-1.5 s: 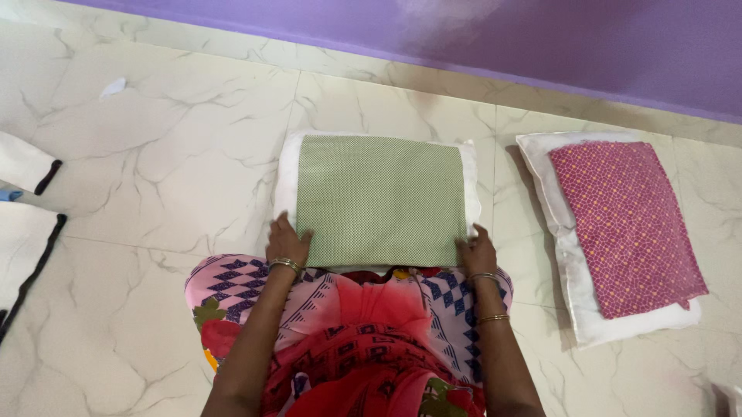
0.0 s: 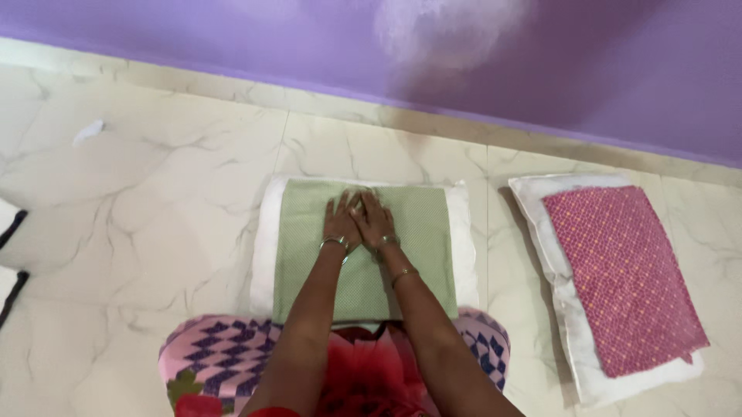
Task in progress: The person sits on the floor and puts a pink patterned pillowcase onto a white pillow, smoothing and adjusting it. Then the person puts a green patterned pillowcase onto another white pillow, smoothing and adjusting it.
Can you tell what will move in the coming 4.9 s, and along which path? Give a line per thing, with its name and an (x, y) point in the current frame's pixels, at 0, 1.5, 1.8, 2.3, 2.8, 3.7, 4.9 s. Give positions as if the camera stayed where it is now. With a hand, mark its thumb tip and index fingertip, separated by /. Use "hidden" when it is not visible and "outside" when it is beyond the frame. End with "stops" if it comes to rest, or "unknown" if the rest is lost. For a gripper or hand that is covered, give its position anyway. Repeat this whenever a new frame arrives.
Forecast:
green patterned pillowcase: (364, 249) (360, 259) (357, 263) (359, 249) (362, 240) (447, 232) (564, 284)
white pillow: (364, 253) (364, 253) (364, 253) (364, 253) (364, 253) (446, 244) (556, 294)
left hand: (364, 224)/(365, 198) (292, 259)/(278, 235) (356, 274)/(345, 243) (343, 279)/(332, 247) (295, 250)/(263, 233) (348, 230)/(337, 224) (534, 317)/(507, 312)
right hand: (351, 210)/(365, 191) (426, 256)/(451, 237) (383, 269)/(398, 243) (387, 266)/(402, 246) (432, 244)/(458, 233) (542, 314)/(543, 303) (595, 394)/(606, 392)

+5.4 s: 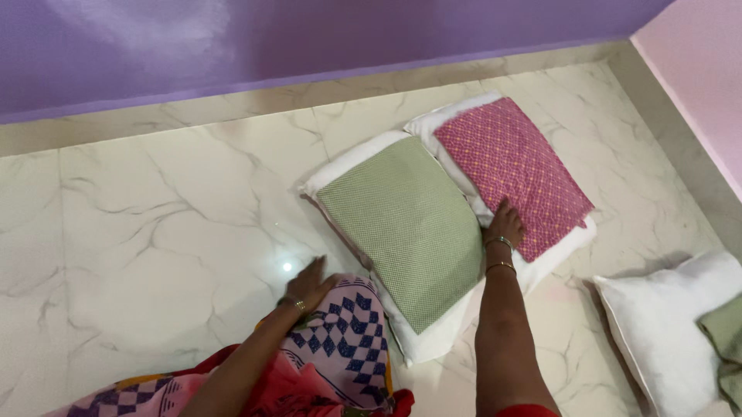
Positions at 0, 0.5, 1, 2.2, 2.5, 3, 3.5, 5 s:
green patterned pillowcase: (403, 229) (403, 229) (403, 229) (403, 229) (403, 229) (391, 261) (314, 355) (314, 355)
white pillow: (401, 241) (401, 241) (401, 241) (401, 241) (401, 241) (396, 270) (350, 328) (350, 328)
pink patterned pillowcase: (514, 174) (563, 98) (234, 146) (78, 289) (78, 289) (78, 289) (72, 303) (33, 355)
white pillow: (502, 188) (527, 140) (207, 185) (94, 293) (94, 293) (94, 293) (85, 305) (36, 342)
left hand: (339, 277)/(322, 256) (305, 299)/(292, 275) (170, 293)/(166, 249) (178, 350)/(157, 324) (164, 345)/(148, 330) (160, 347)/(144, 332) (23, 340)/outside (47, 368)/(43, 368)
right hand: (481, 226)/(508, 197) (577, 157)/(573, 138) (296, 192)/(278, 182) (252, 382)/(244, 372) (254, 343)/(254, 316) (360, 259)/(377, 243) (246, 263)/(254, 242) (204, 357)/(203, 346)

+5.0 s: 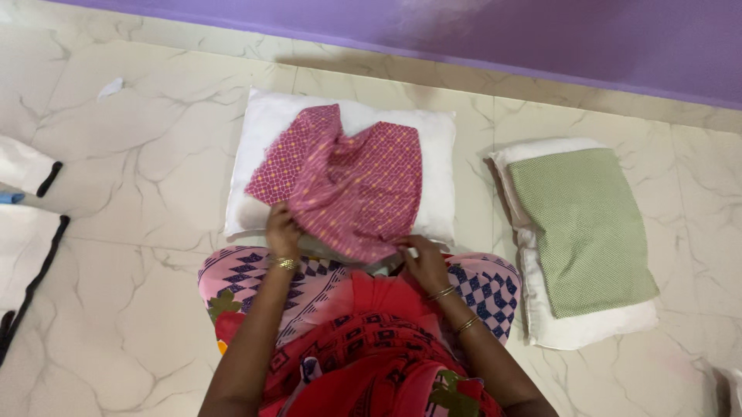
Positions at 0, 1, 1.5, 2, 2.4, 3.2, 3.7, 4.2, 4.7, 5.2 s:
pink patterned pillowcase: (342, 183) (330, 195) (334, 193) (326, 212) (396, 236) (243, 172) (253, 162) (305, 150) (352, 188) (347, 190)
white pillow: (344, 170) (344, 170) (344, 170) (344, 170) (344, 170) (344, 170) (344, 170) (430, 225) (455, 299) (418, 251)
left hand: (292, 210)/(288, 209) (215, 212)/(223, 208) (295, 209)/(292, 211) (276, 221)/(268, 202) (273, 240)/(260, 234) (283, 259)/(270, 243) (335, 219)/(311, 188) (350, 202)/(335, 176) (385, 259)/(375, 226) (311, 231)/(307, 218)
right hand: (401, 247)/(399, 239) (397, 257)/(397, 239) (396, 267)/(393, 252) (379, 244)/(378, 242) (534, 232)/(608, 206) (337, 70)/outside (435, 193)/(460, 186) (471, 285)/(481, 290) (459, 296)/(459, 271) (430, 206)/(433, 201)

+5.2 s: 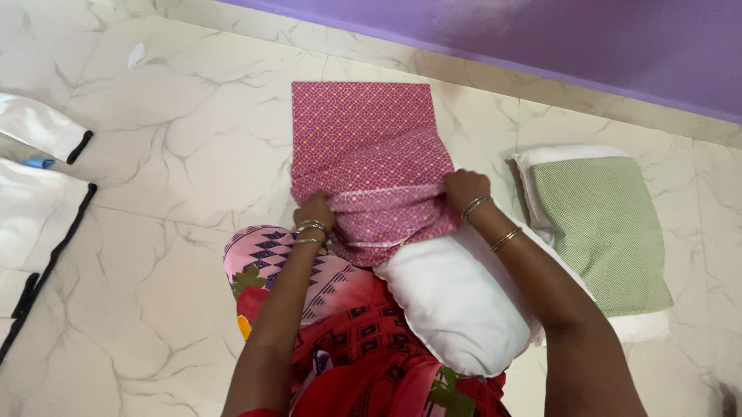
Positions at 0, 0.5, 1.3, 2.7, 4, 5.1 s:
pink patterned pillowcase: (371, 168) (304, 91) (293, 132) (275, 135) (297, 159) (305, 184)
white pillow: (458, 284) (458, 284) (458, 284) (400, 251) (432, 256) (418, 254)
left hand: (329, 209)/(326, 196) (207, 74)/(199, 62) (236, 147)/(251, 152) (272, 146)/(267, 172) (329, 185)/(323, 180) (358, 216)/(342, 189)
right hand: (448, 192)/(451, 188) (413, 63)/(401, 50) (375, 101)/(370, 95) (334, 256)/(316, 252) (338, 215)/(339, 194) (401, 188)/(419, 164)

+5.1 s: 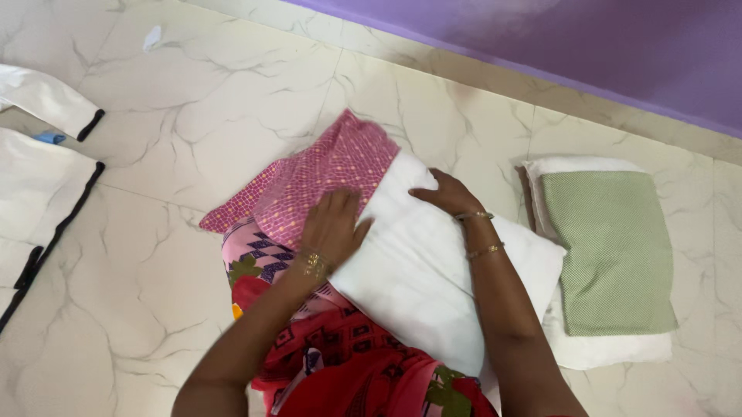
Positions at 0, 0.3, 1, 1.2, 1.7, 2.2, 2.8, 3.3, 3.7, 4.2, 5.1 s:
pink patterned pillowcase: (315, 185) (308, 177) (354, 182) (362, 186) (355, 185) (348, 182) (378, 161) (399, 178) (375, 187) (379, 191) (359, 194)
white pillow: (423, 261) (421, 262) (428, 270) (432, 279) (429, 269) (446, 264) (453, 256) (465, 256) (461, 260) (462, 266) (439, 257)
left hand: (368, 221)/(353, 193) (393, 136)/(390, 120) (463, 236)/(459, 235) (468, 242)/(465, 240) (313, 235)/(312, 224) (360, 232)/(366, 215) (333, 171)/(334, 170) (400, 287)/(400, 280) (400, 220)/(381, 183) (347, 189)/(342, 193) (418, 272)/(411, 248)
right hand: (412, 194)/(431, 170) (408, 203)/(422, 166) (407, 234)/(407, 218) (412, 233)/(414, 216) (389, 207)/(399, 181) (335, 253)/(351, 213) (413, 188)/(430, 174) (420, 166)/(423, 153) (365, 198)/(371, 175) (365, 204)/(366, 182) (459, 204)/(464, 200)

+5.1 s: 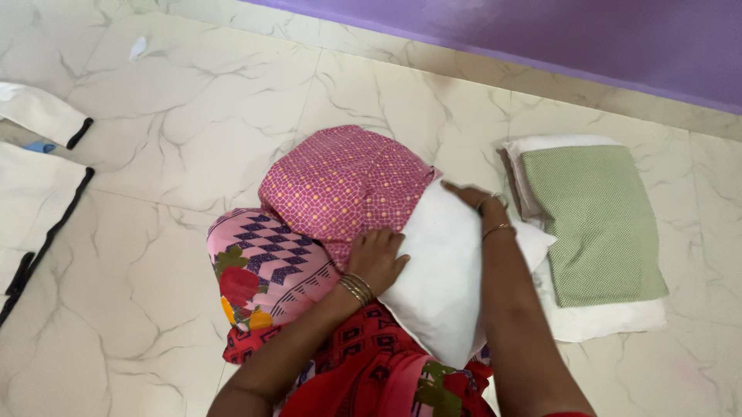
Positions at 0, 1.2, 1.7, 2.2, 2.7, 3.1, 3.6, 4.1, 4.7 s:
pink patterned pillowcase: (345, 188) (335, 185) (374, 193) (360, 210) (376, 187) (371, 190) (368, 186) (401, 149) (387, 168)
white pillow: (431, 249) (415, 255) (424, 252) (411, 264) (425, 253) (416, 241) (412, 231) (433, 205) (422, 216)
left hand: (407, 259)/(399, 237) (447, 217)/(455, 197) (482, 247)/(486, 241) (407, 180)/(406, 178) (455, 227)/(457, 215) (349, 263)/(344, 240) (384, 259)/(384, 253) (362, 198)/(320, 167) (368, 215)/(351, 195)
right hand: (446, 194)/(451, 190) (395, 244)/(390, 229) (423, 220)/(419, 208) (396, 234)/(392, 220) (420, 200)/(425, 184) (380, 278)/(384, 247) (346, 234)/(356, 207) (414, 182)/(422, 162) (374, 197)/(379, 180)

